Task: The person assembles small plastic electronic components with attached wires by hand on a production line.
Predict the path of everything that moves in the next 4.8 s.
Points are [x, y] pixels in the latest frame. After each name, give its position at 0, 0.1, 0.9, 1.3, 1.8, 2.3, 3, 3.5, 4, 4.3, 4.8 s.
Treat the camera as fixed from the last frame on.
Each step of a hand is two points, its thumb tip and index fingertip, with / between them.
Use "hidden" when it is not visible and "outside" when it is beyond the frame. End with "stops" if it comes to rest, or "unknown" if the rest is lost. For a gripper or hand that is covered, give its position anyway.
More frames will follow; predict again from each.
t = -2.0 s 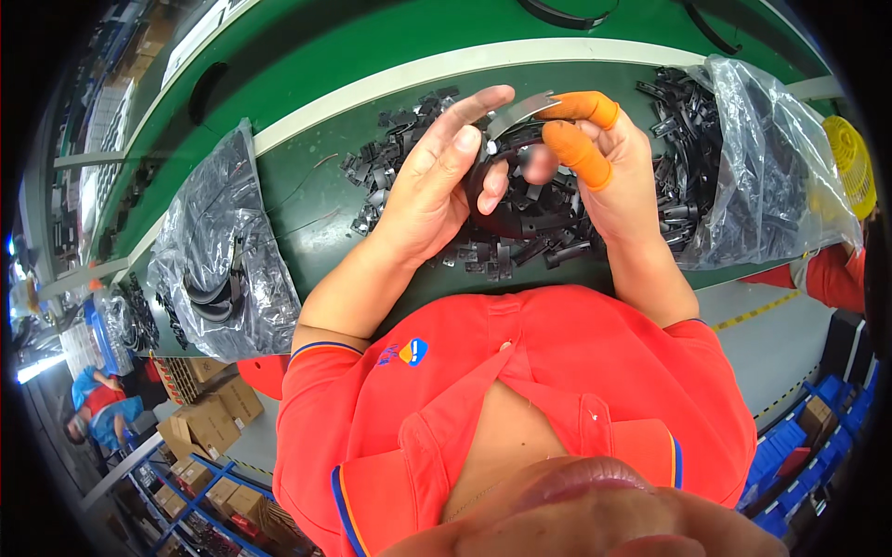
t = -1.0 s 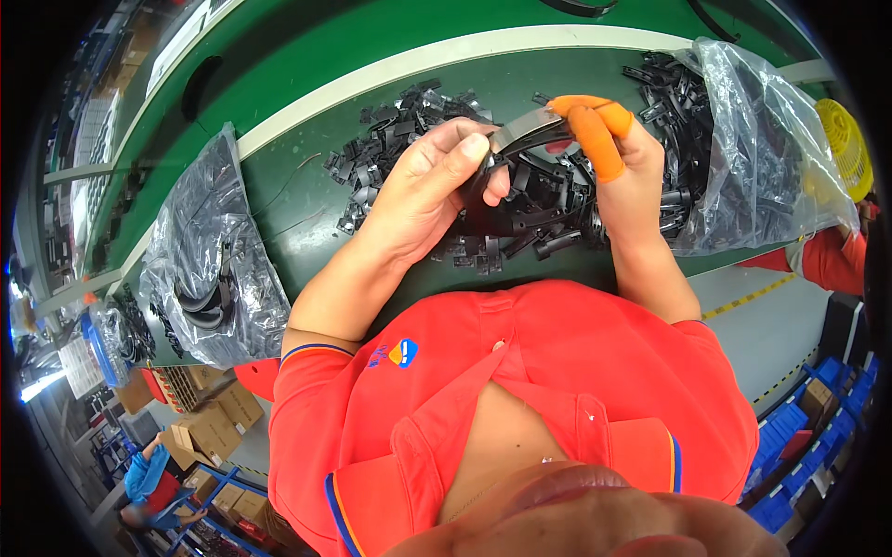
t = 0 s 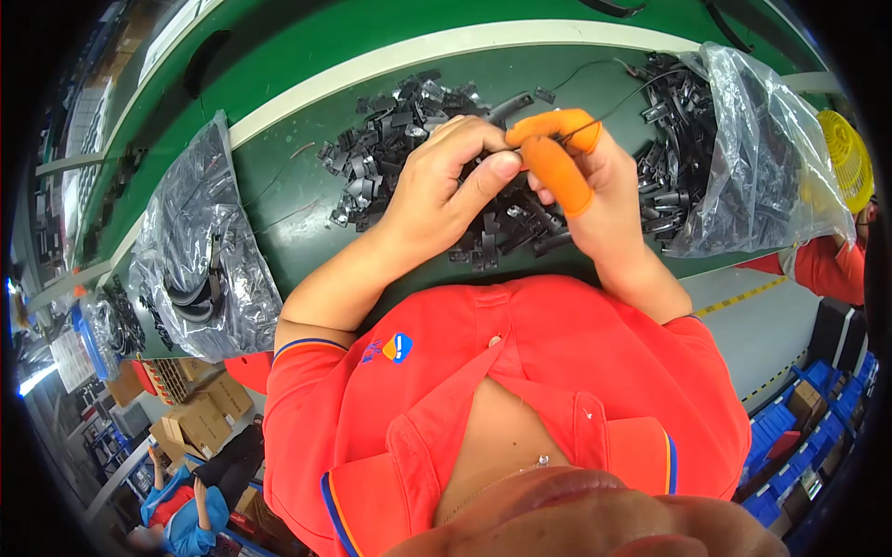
black headphone headband with metal slider and wires: [485, 156] [491, 190] [491, 170] [428, 105] [471, 149] [483, 117] [530, 129] [536, 154] [535, 199] [535, 194] [445, 9]
small black plastic clip: hidden hidden hidden [548, 120] [546, 116] [515, 124] [516, 145] [517, 159] [529, 201] [532, 197] hidden
left hand: [518, 179]/[508, 157] [527, 204]/[521, 158] [428, 114]/[472, 101] [339, 68]/[375, 29] [471, 115]/[482, 79] [499, 145]/[486, 95] [515, 170]/[520, 134] [503, 155]/[525, 131] [558, 247]/[553, 185] [570, 223]/[561, 188] [461, 47]/[447, 33]
right hand: [533, 144]/[522, 124] [546, 138]/[533, 122] [595, 77]/[556, 73] [552, 124]/[548, 102] [555, 121]/[548, 107] [545, 122]/[539, 92] [516, 135]/[495, 104] [496, 179]/[491, 117] [518, 212]/[513, 171] [521, 203]/[514, 170] [613, 87]/[623, 47]

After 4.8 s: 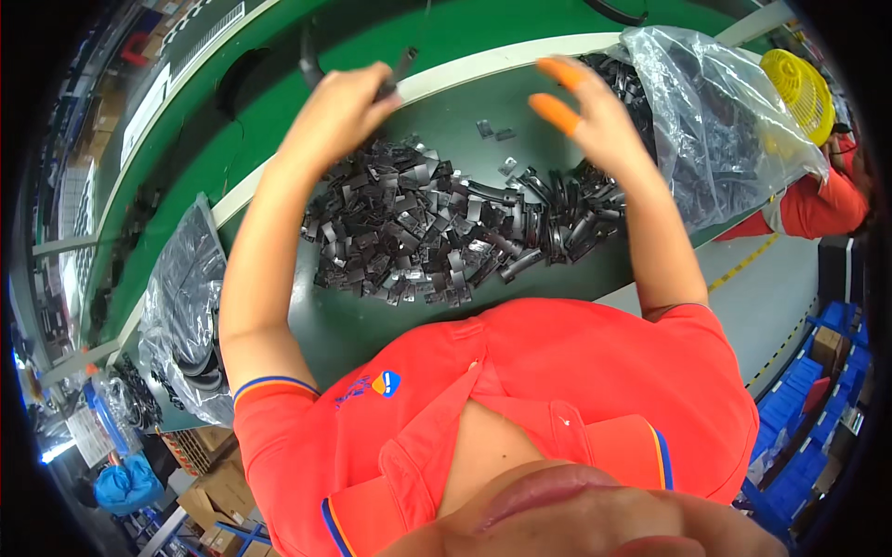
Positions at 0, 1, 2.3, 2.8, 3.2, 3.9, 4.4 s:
black headphone headband with metal slider and wires: [355, 86] [405, 43] stops
black headphone headband with metal slider and wires: hidden [175, 60] [415, 217] [415, 220] [419, 224] [421, 218] [427, 207]
curved black plastic slider strip: hidden hidden [471, 176] [455, 160] [469, 167] [463, 167] [470, 184]
left hand: [399, 101]/[386, 90] [186, 60]/[177, 61] [392, 171]/[428, 154] [400, 171]/[436, 158] [408, 176]/[440, 174] [409, 181]/[431, 180] [428, 197]/[444, 203]
right hand: [545, 104]/[548, 62] [556, 132]/[551, 113] [489, 158]/[475, 142] [479, 153]/[464, 124] [505, 137]/[439, 156] [501, 135]/[478, 133] [504, 154]/[453, 159]

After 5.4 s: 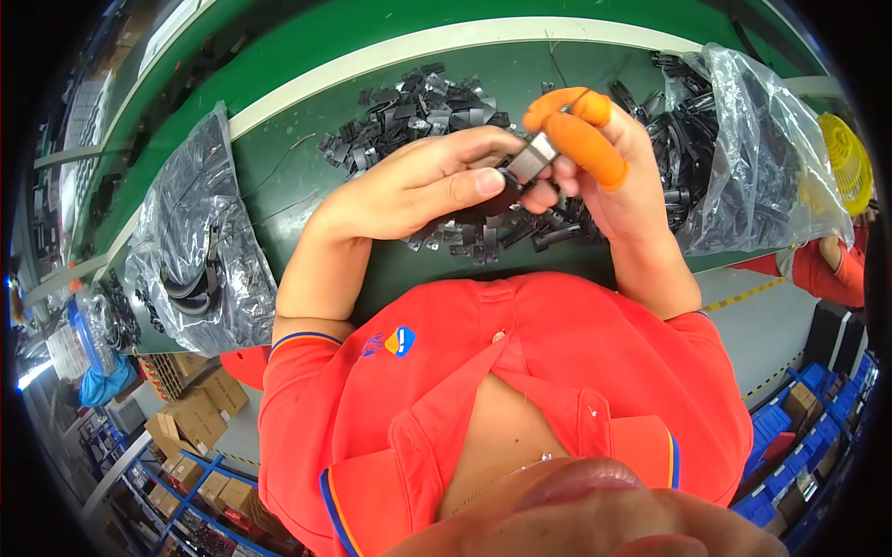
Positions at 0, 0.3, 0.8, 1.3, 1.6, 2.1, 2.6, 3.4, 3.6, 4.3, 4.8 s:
black headphone headband with metal slider and wires: [491, 195] [400, 107] [428, 100] [467, 103] [478, 109] [498, 127] [519, 133] [535, 142] [552, 153] [538, 183] [530, 75]
small black plastic clip: hidden [564, 110] [553, 67] [499, 116] [502, 125] hidden hidden [521, 151] [533, 159] [541, 192] hidden
left hand: [502, 174]/[540, 158] [326, 72]/[383, 29] [426, 78]/[446, 42] [492, 135]/[483, 78] [499, 139]/[497, 96] [513, 157]/[530, 118] [522, 164]/[532, 130] [513, 153]/[536, 131] [512, 152]/[548, 136] [582, 226]/[570, 181] [521, 102]/[524, 73]
right hand: [565, 110]/[533, 108] [585, 74]/[575, 61] [563, 68]/[553, 58] [527, 124]/[532, 88] [529, 103]/[520, 69] [518, 128]/[498, 88] [528, 138]/[509, 95] [497, 175]/[494, 103] [517, 171]/[516, 118] [528, 193]/[523, 156] [577, 92]/[576, 47]

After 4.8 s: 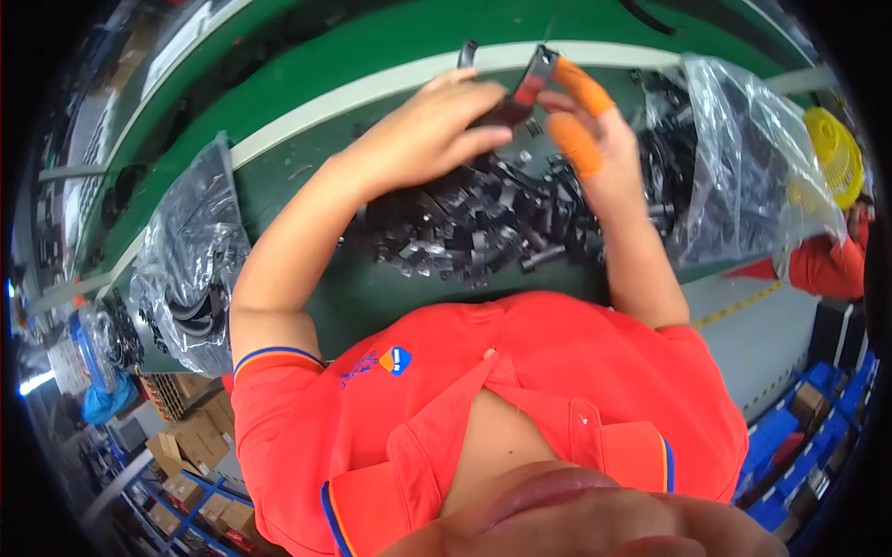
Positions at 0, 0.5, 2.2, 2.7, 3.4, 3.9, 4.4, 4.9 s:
black headphone headband with metal slider and wires: [502, 111] [520, 9] stops
black headphone headband with metal slider and wires: hidden [331, 21] [462, 197] [463, 196] [482, 177] [471, 193] [478, 206] [409, 146]
left hand: [502, 133]/[505, 105] [322, 3]/[289, 16] [457, 134]/[493, 137] [463, 138]/[485, 144] [474, 153]/[487, 178] [500, 202]/[494, 177] [501, 222]/[511, 193] [371, 114]/[418, 87]
right hand: [554, 122]/[553, 77] [585, 137]/[581, 112] [595, 131]/[515, 158] [568, 126]/[545, 124] [567, 130]/[507, 126] [518, 158]/[507, 147] [528, 155]/[514, 150] [567, 102]/[544, 93]

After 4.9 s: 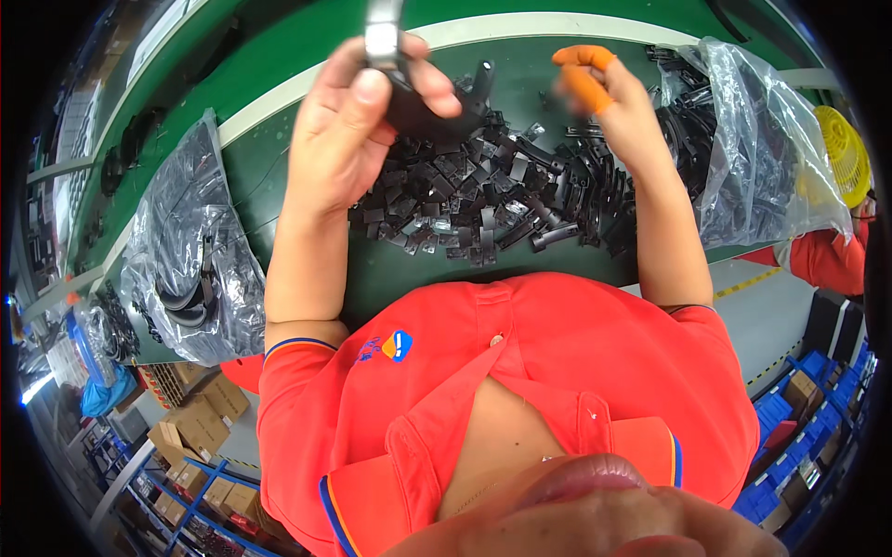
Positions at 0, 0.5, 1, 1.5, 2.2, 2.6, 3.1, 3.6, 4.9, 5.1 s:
black headphone headband with metal slider and wires: [415, 114] [441, 101] [482, 122] [482, 118] [517, 125] [512, 127] [534, 143] [542, 193] outside outside
small black plastic clip: [545, 97] [548, 89] [571, 78] [488, 126] [504, 126] [512, 126] [530, 144] [537, 196] hidden hidden
left hand: [372, 78]/[424, 49] [420, 74]/[453, 45] [487, 114]/[496, 78] [497, 146]/[493, 90] [534, 142]/[540, 111] [514, 133]/[522, 108] [520, 147]/[536, 124] [568, 227]/[556, 164] outside outside
right hand: [581, 72]/[555, 62] [554, 95]/[549, 83] [593, 87]/[572, 45] [517, 143]/[516, 106] [533, 110]/[512, 82] [512, 145]/[495, 77] [518, 171]/[501, 98] [521, 204]/[520, 156] [616, 95]/[619, 74] [615, 101]/[619, 86]

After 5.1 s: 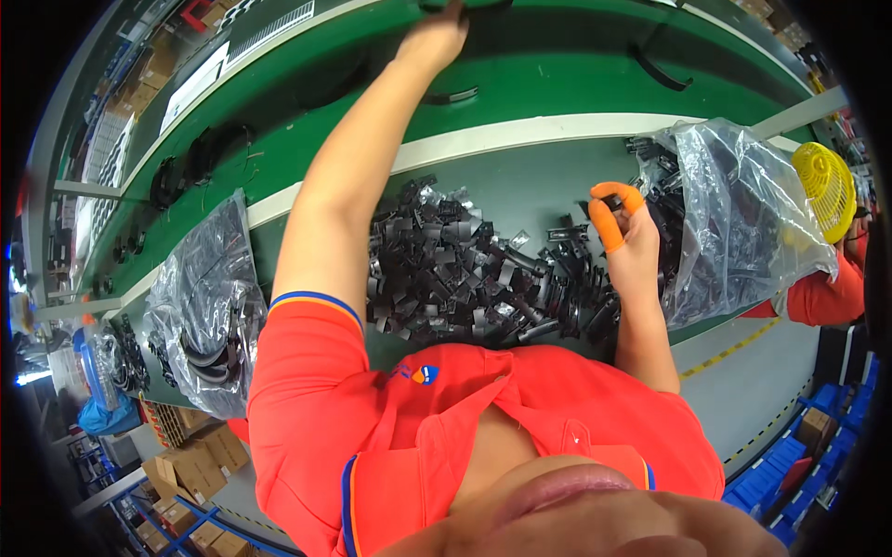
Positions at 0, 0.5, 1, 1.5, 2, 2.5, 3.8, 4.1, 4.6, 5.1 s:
black headphone headband with metal slider and wires: [471, 6] [367, 213] [454, 261] [459, 278] [461, 292] [469, 274] [477, 288] [470, 300] [408, 229] [474, 247]
curved black plastic slider strip: [602, 206] [550, 242] [504, 227] [505, 236] [511, 236] [504, 227] hidden hidden hidden hidden
small black plastic clip: hidden hidden hidden hidden hidden hidden hidden hidden [521, 238] [536, 225]
left hand: [455, 26]/[450, 20] [381, 159]/[312, 87] [438, 216]/[470, 205] [458, 232]/[493, 224] [452, 232]/[485, 235] [457, 235]/[476, 234] [497, 300]/[501, 270] [470, 283]/[504, 276] [349, 198]/[386, 157] [472, 252]/[475, 211]
right hand: [590, 208]/[594, 193] [570, 232]/[564, 198] [536, 214]/[521, 200] [521, 231]/[514, 203] [564, 217]/[541, 193] [557, 216]/[531, 203] [527, 241]/[510, 238] [521, 226]/[501, 225] [533, 242]/[519, 227] [536, 235]/[521, 206]

